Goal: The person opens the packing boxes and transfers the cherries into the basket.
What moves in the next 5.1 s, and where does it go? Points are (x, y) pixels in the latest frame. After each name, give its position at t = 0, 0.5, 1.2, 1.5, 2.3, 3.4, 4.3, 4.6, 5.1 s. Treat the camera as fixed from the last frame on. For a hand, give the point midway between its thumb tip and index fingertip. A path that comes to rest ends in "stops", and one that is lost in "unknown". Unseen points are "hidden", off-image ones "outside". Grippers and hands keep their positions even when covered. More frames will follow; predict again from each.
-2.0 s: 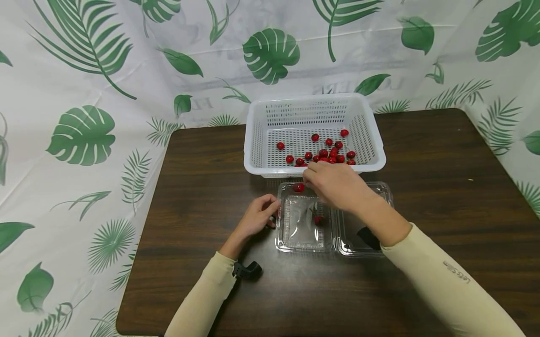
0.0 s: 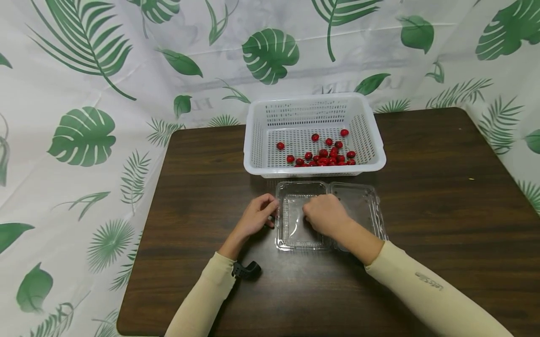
right hand: (314, 216) (314, 217) (317, 191) (332, 168) (341, 155) (352, 164) (366, 173) (382, 171) (388, 173)

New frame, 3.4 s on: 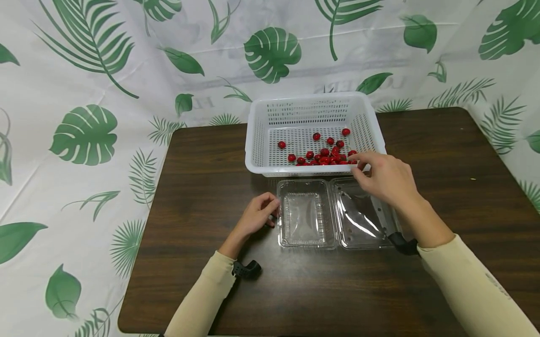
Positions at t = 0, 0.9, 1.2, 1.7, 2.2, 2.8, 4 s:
right hand: (354, 164) (367, 172) (384, 170) (389, 173) (389, 177) (388, 183) (388, 185)

